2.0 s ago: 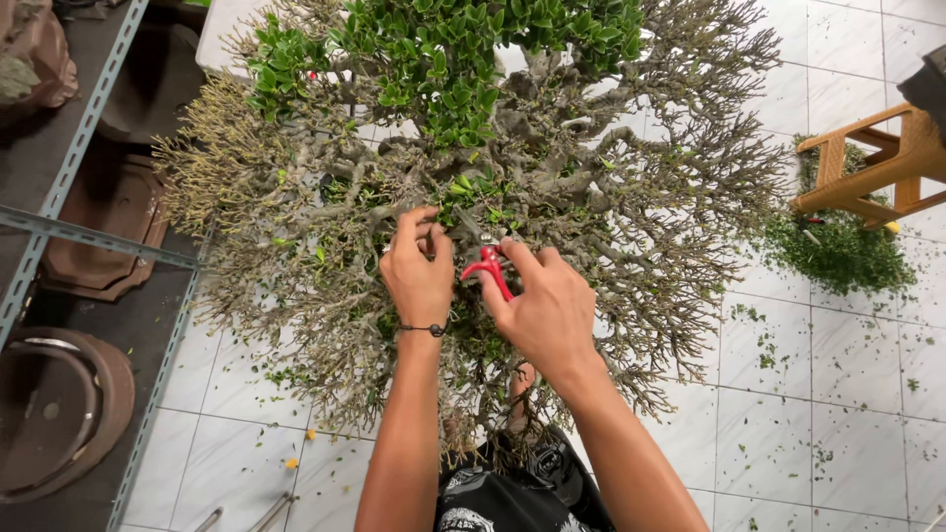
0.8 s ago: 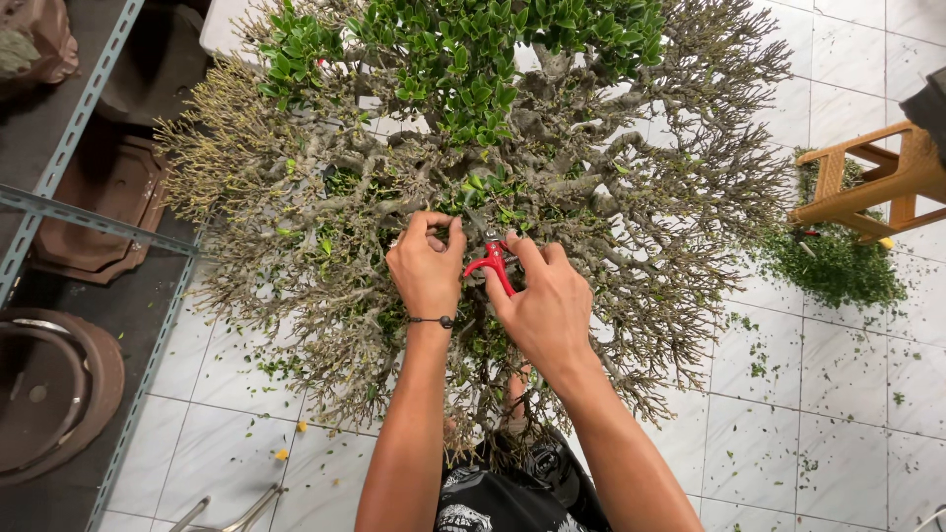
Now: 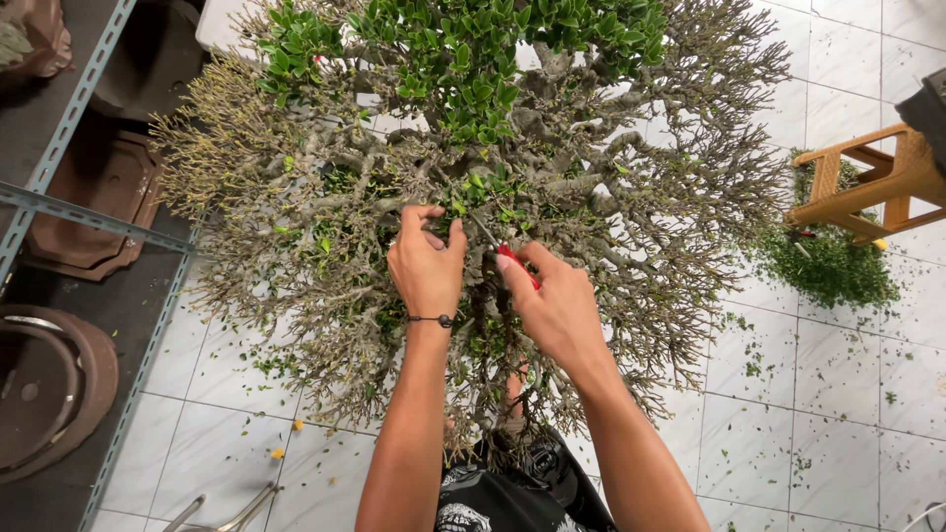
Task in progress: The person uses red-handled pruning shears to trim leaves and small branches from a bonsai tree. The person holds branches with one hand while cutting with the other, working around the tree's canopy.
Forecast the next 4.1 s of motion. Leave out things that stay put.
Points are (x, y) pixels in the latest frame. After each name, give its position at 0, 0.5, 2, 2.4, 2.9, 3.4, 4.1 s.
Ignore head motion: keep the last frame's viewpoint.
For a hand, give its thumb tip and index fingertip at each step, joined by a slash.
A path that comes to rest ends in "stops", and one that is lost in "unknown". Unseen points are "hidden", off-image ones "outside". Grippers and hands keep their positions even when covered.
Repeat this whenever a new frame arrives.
red-handled pruning shears: (504, 253) (501, 239) (503, 226) (487, 208) (484, 203) (483, 208) (508, 235)
right hand: (498, 264)/(500, 265) (497, 249)/(499, 259) (495, 236)/(508, 240) (493, 215)/(516, 228) (492, 214)/(511, 226) (485, 217)/(508, 219) (507, 253)/(522, 226)

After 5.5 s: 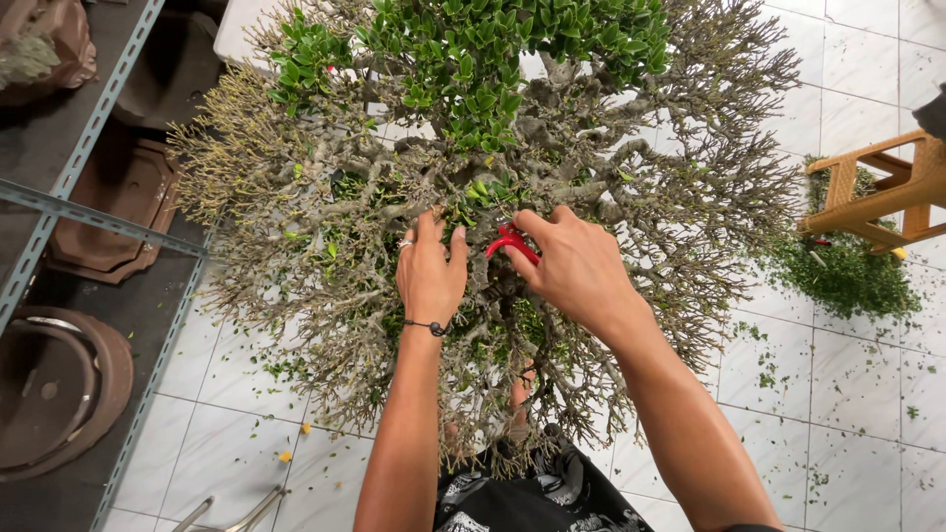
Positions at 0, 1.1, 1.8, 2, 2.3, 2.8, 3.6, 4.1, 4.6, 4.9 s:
red-handled pruning shears: (508, 238) (497, 225) (498, 213) (494, 209) (495, 208) (494, 199) (483, 192) (488, 194) (483, 197) (487, 203)
right hand: (510, 252)/(519, 231) (495, 235)/(509, 222) (493, 228)/(510, 223) (493, 221)/(513, 218) (495, 220)/(512, 219) (496, 211)/(512, 216) (491, 199)/(515, 224) (499, 199)/(524, 224) (491, 205)/(514, 224) (492, 212)/(511, 223)

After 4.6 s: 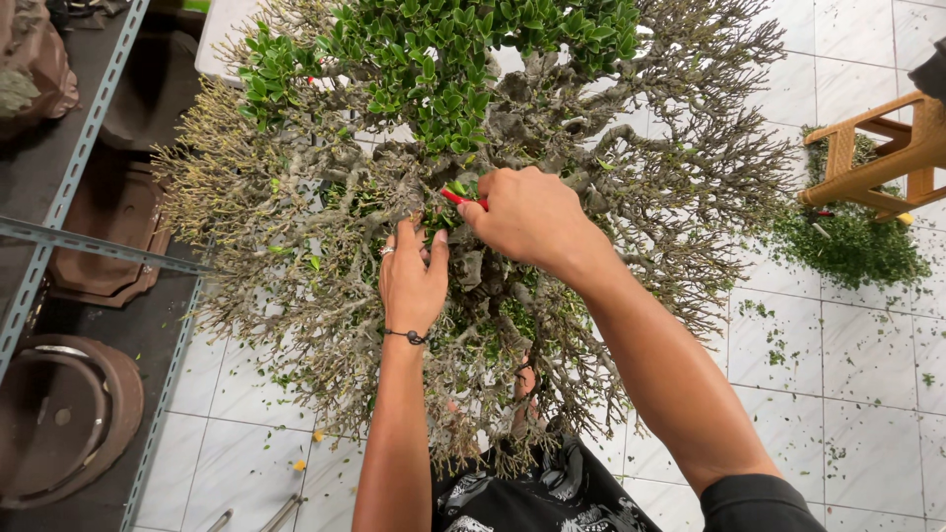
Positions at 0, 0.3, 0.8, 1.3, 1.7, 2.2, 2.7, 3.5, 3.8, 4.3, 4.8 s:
red-handled pruning shears: (457, 199) (461, 205) (462, 205) (476, 206) (470, 202) (474, 203) (595, 284) (564, 337) (494, 305) (475, 290) (469, 285)
left hand: (436, 233)/(417, 217) (438, 234)/(419, 218) (438, 235)/(416, 219) (438, 236)/(417, 219) (438, 237)/(418, 222) (439, 238)/(418, 222) (447, 224)/(415, 216) (382, 257)/(385, 242) (429, 239)/(408, 224) (424, 237)/(412, 226) (424, 240)/(415, 232)
right hand: (465, 207)/(491, 224) (466, 214)/(488, 223) (466, 213)/(488, 224) (477, 211)/(492, 233) (470, 208)/(484, 235) (478, 214)/(485, 242) (617, 293)/(593, 310) (592, 343)/(540, 343) (513, 314)/(477, 309) (481, 298)/(465, 314) (477, 298)/(458, 305)

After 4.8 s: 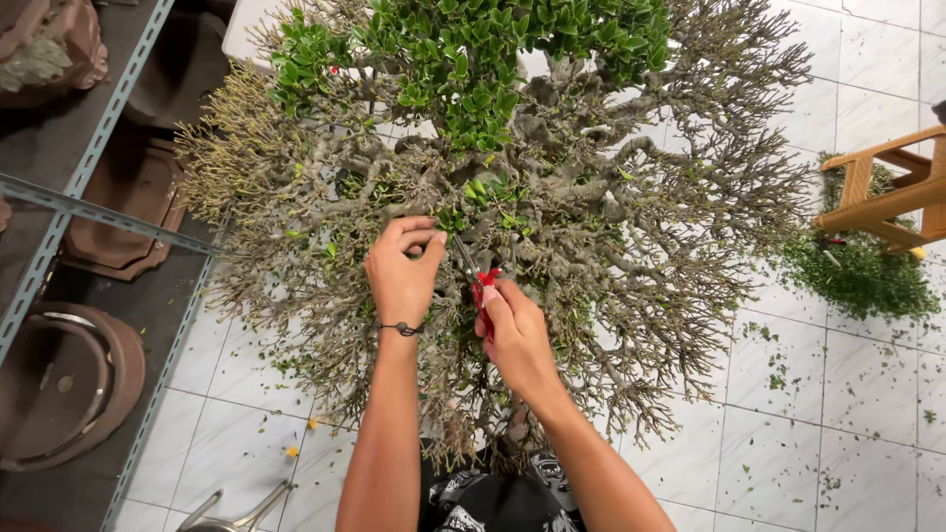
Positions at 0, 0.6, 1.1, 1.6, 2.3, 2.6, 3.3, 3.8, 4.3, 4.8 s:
right hand: (490, 295)/(470, 301) (476, 305)/(493, 287) (472, 296)/(490, 273) (517, 278)/(491, 278) (513, 261)/(477, 282) (508, 247)/(474, 296) (503, 271)/(483, 269) (497, 272)/(476, 271) (483, 281)/(467, 293) (487, 286)/(476, 296)

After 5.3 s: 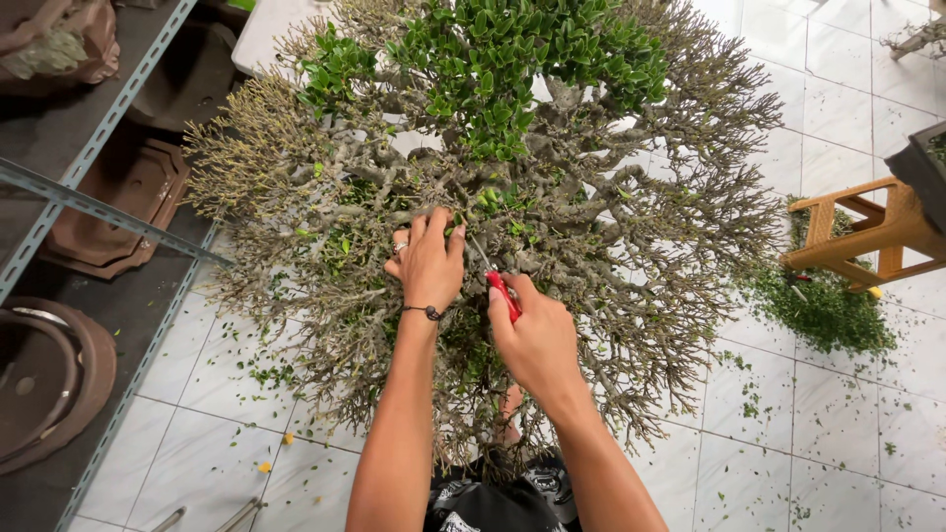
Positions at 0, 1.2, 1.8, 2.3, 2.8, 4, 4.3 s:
red-handled pruning shears: (495, 281) (499, 275) (493, 268) (494, 279) (494, 273) (717, 388) (766, 368)
left hand: (454, 230)/(452, 225) (443, 223)/(442, 220) (452, 229)/(448, 221) (450, 231)/(444, 220) (450, 233)/(444, 220) (492, 199)/(483, 214) (491, 174)/(485, 182)
right hand: (492, 293)/(496, 286) (492, 293)/(493, 281) (512, 266)/(490, 272) (507, 284)/(490, 298) (500, 287)/(488, 298) (734, 402)/(707, 404) (786, 385)/(757, 388)

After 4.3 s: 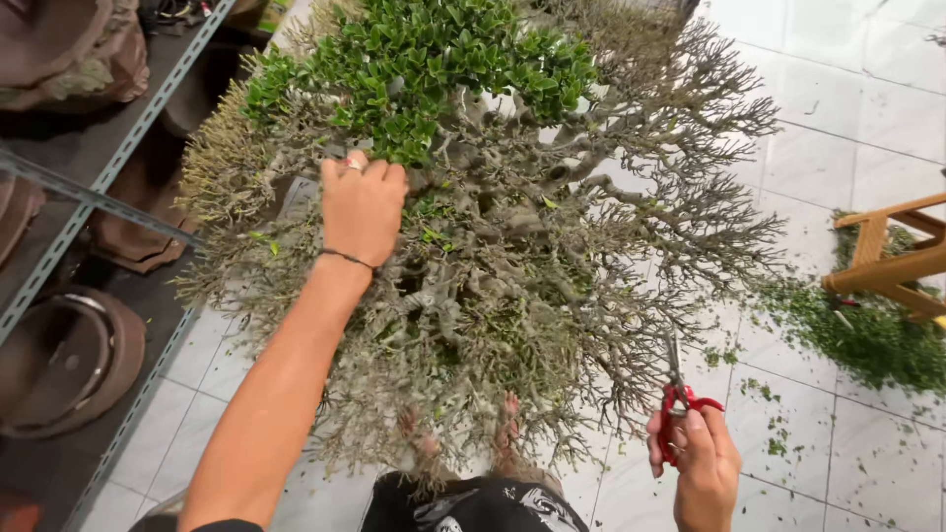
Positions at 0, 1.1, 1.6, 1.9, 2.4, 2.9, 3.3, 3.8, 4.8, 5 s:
red-handled pruning shears: (678, 395) (706, 455) (700, 447) (694, 433) (702, 419) (514, 333) (439, 289) (432, 284) (467, 282) (516, 328)
left hand: (398, 184)/(391, 191) (416, 250)/(416, 239) (420, 238)/(435, 229) (423, 238)/(431, 228) (421, 217)/(412, 229) (416, 269)/(415, 257) (412, 268)/(416, 258) (411, 273)/(413, 262) (412, 272)/(415, 267) (412, 261)/(411, 242)
right hand: (694, 415)/(669, 416) (721, 479)/(696, 470) (714, 475)/(688, 474) (710, 460)/(687, 477) (717, 442)/(691, 447) (511, 350)/(513, 319) (432, 307)/(450, 278) (415, 299)/(449, 281) (465, 298)/(467, 279) (521, 346)/(513, 324)

